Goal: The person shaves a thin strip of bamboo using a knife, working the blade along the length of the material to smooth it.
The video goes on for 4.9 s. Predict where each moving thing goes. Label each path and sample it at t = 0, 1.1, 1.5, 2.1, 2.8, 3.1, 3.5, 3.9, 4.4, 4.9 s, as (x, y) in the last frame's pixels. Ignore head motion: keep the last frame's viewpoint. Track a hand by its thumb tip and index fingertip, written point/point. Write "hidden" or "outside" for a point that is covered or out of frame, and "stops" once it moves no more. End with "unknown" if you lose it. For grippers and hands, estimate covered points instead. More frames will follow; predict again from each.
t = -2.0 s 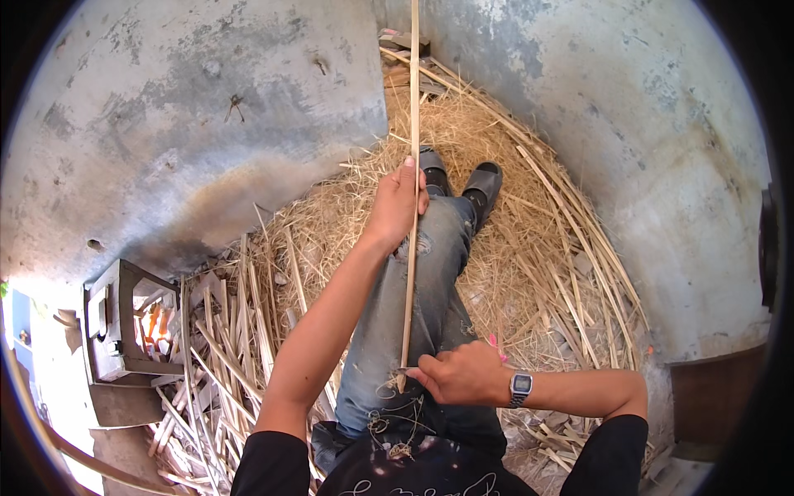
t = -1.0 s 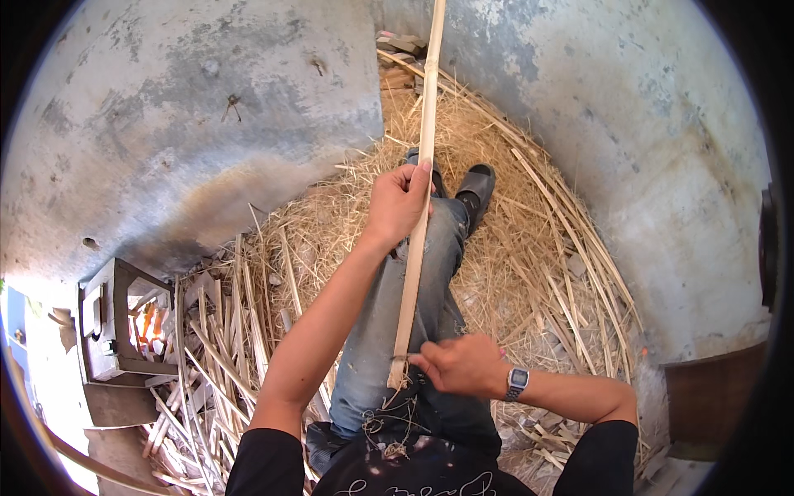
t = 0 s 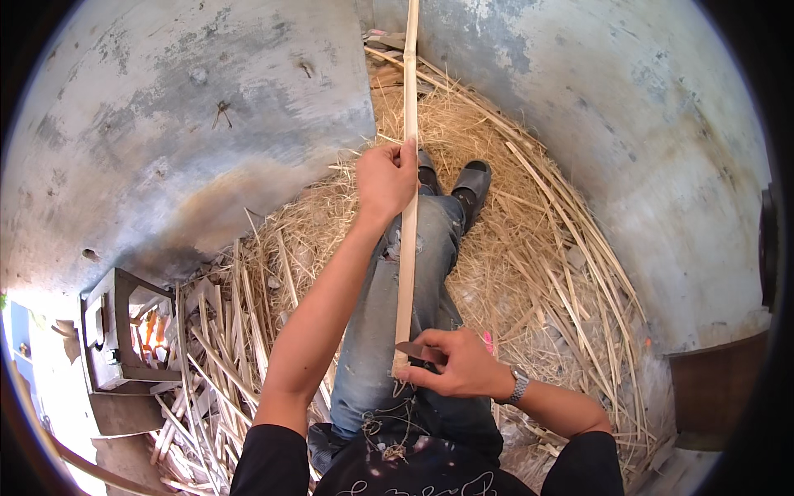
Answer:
long thin bamboo strip: (411, 161) (423, 165) (502, 172) (466, 176) (448, 174) (447, 181) (446, 184) (434, 193) (430, 197) (433, 206)
small knife with pink handle: (419, 352) (444, 307) (480, 267) (429, 294) (424, 291) (429, 276) (420, 290) (424, 263) (440, 228) (477, 168)
left hand: (413, 139)/(415, 168) (418, 141)/(433, 171) (426, 273)/(430, 260) (397, 310)/(395, 304) (390, 323)/(391, 320) (387, 336)/(389, 333) (381, 345)/(383, 344) (367, 365)/(374, 366) (357, 377)/(366, 385) (341, 398)/(346, 410)
right hand: (403, 370)/(427, 363) (415, 323)/(441, 325) (443, 273)/(444, 264) (429, 304)/(445, 312) (427, 292)/(452, 295) (432, 280)/(458, 284) (425, 291)/(453, 292) (429, 273)/(458, 273) (441, 239)/(468, 245) (468, 184)/(491, 199)

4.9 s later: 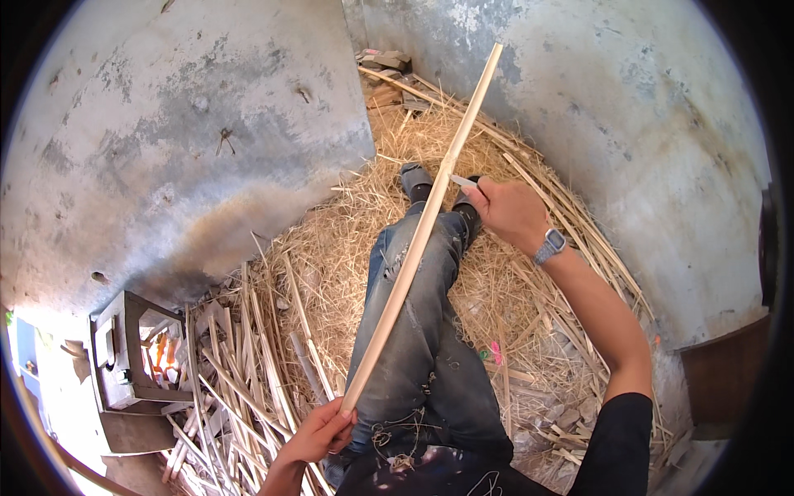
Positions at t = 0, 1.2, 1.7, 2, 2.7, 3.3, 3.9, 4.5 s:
long thin bamboo strip: (427, 223) (450, 231) (452, 231) (456, 231) (456, 228) (460, 226) (455, 214) (442, 211)
small knife with pink handle: (466, 184) (526, 150) (486, 164) (486, 167) (455, 226) (492, 175) (424, 295) (442, 242)
left hand: (349, 410)/(354, 422) (354, 409)/(360, 424) (351, 390)/(358, 410) (354, 386)/(361, 406) (353, 384)/(359, 403) (354, 381)/(360, 402) (369, 362)/(377, 384) (384, 335)/(402, 354)
right hand: (458, 200)/(482, 212) (517, 144)/(517, 157) (490, 171)/(498, 190) (486, 179)/(493, 197) (466, 228)/(469, 241) (494, 188)/(495, 205) (430, 298)/(450, 306) (440, 262)/(456, 276)

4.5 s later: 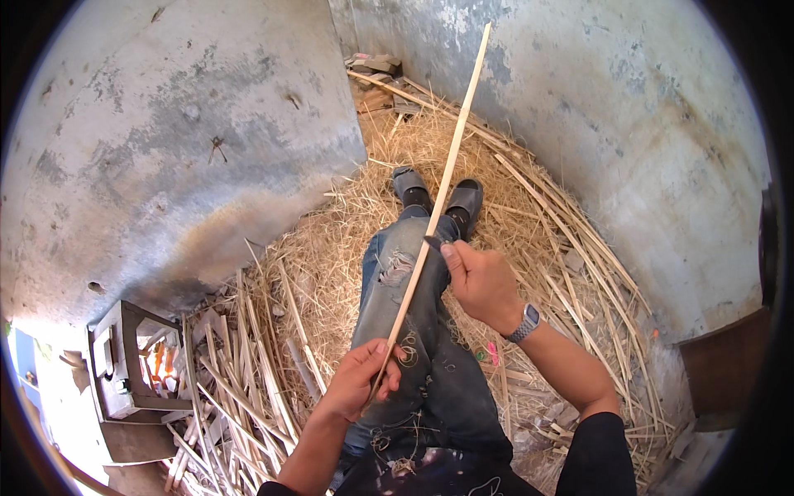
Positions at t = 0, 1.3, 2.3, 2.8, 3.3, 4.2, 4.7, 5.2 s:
long thin bamboo strip: (437, 213) (434, 202) (427, 203) (429, 201) (425, 199) (426, 201) (421, 207) (418, 211)
small knife with pink handle: (437, 244) (424, 245) (411, 270) (401, 341) (418, 324) (408, 347) (421, 291) (392, 369)
left hand: (381, 339)/(399, 358) (373, 350)/(383, 372) (369, 343)/(368, 374) (380, 341)/(403, 362) (384, 345)/(411, 337) (401, 355)/(415, 364) (395, 370)/(400, 385) (382, 364)/(384, 390)
right hand: (435, 265)/(452, 278) (434, 254)/(444, 261) (416, 280)/(434, 291) (415, 330)/(436, 338) (411, 337)/(432, 345) (415, 357)/(439, 352) (425, 309)/(450, 309) (405, 361)/(431, 351)

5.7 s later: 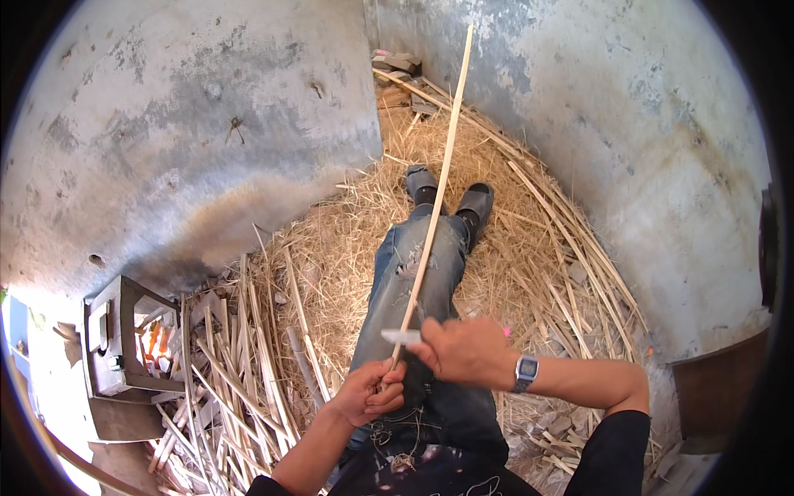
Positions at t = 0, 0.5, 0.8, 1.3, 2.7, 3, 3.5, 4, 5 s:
long thin bamboo strip: (437, 211) (440, 216) (441, 213) (438, 223) (448, 216) (440, 219) (438, 221) (444, 219) (449, 224)
small knife with pink handle: (406, 337) (453, 243) (455, 228) (467, 204) (448, 244) (436, 247) (420, 258) (470, 176) (469, 179)
left hand: (387, 354)/(382, 380) (384, 368)/(380, 397) (378, 381)/(372, 407) (357, 407)/(353, 429) (373, 383)/(384, 374) (354, 400)/(370, 394) (345, 398)/(370, 400) (344, 401)/(368, 400) (349, 410)/(354, 396)
right hand: (414, 345)/(442, 338) (444, 268)/(472, 268) (446, 257)/(470, 259) (468, 220)/(486, 226) (452, 253)/(473, 255) (442, 248)/(465, 247) (432, 258)/(458, 256) (462, 198)/(484, 206) (480, 188)/(488, 204)

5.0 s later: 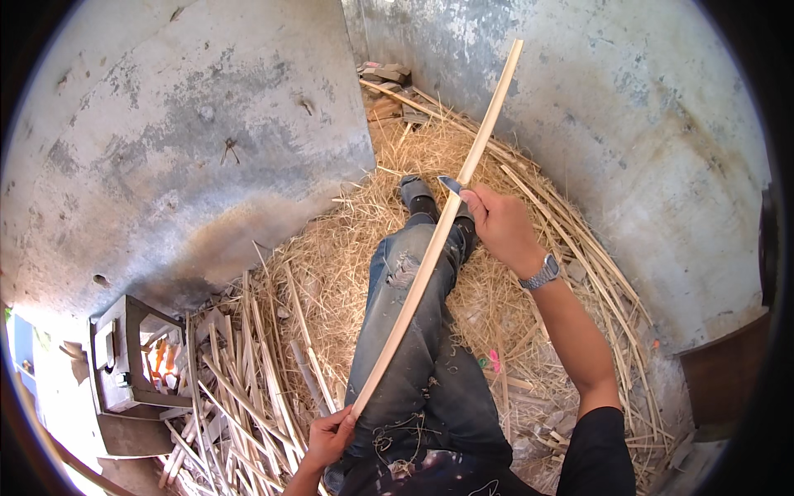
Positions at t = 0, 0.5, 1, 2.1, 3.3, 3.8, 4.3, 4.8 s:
long thin bamboo strip: (442, 232) (436, 227) (435, 225) (437, 218) (433, 222) (433, 226) (423, 226) (422, 217)
small knife with pink handle: (454, 187) (435, 226) (404, 287) (400, 333) (459, 178) (467, 175) (440, 209) (417, 258)
left hand: (351, 418)/(356, 404) (353, 415)/(364, 404) (354, 405)/(368, 397) (366, 387)/(385, 385) (359, 395)/(355, 382) (358, 394)/(353, 380) (359, 392)/(355, 379) (366, 385)/(365, 371)
right hand: (465, 195)/(475, 210) (445, 232)/(459, 242) (420, 283)/(438, 286) (416, 321)/(433, 323) (463, 194)/(476, 206) (467, 186)/(481, 201) (449, 214)/(469, 231) (434, 253)/(459, 266)

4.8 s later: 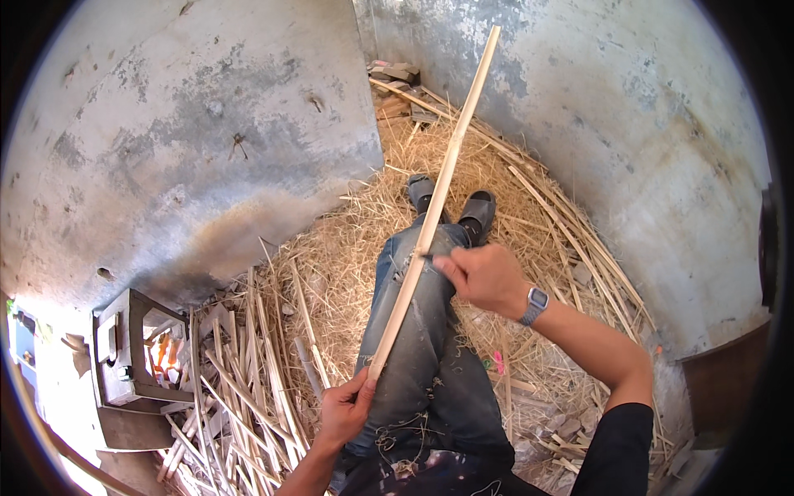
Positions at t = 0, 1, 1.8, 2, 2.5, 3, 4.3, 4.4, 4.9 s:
long thin bamboo strip: (433, 216) (446, 216) (465, 206) (457, 208) (473, 212) (474, 214) (472, 216) (469, 218) (464, 226)
small knife with pink handle: (428, 257) (441, 291) (466, 284) (452, 286) (416, 380) (442, 347) (483, 229) (488, 221) (464, 242)
left hand: (372, 383)/(371, 369) (386, 364)/(398, 352) (365, 370)/(407, 346) (372, 370)/(406, 344) (356, 359)/(380, 324) (360, 364)/(382, 325) (374, 379)/(368, 373) (371, 379)/(365, 373) (360, 377)/(357, 371)
right hand: (445, 252)/(469, 266) (450, 283)/(472, 295) (471, 292)/(485, 313) (457, 298)/(476, 317) (426, 376)/(451, 379) (428, 369)/(454, 372) (489, 238)/(492, 250) (491, 229)/(492, 242) (468, 245)/(484, 263)

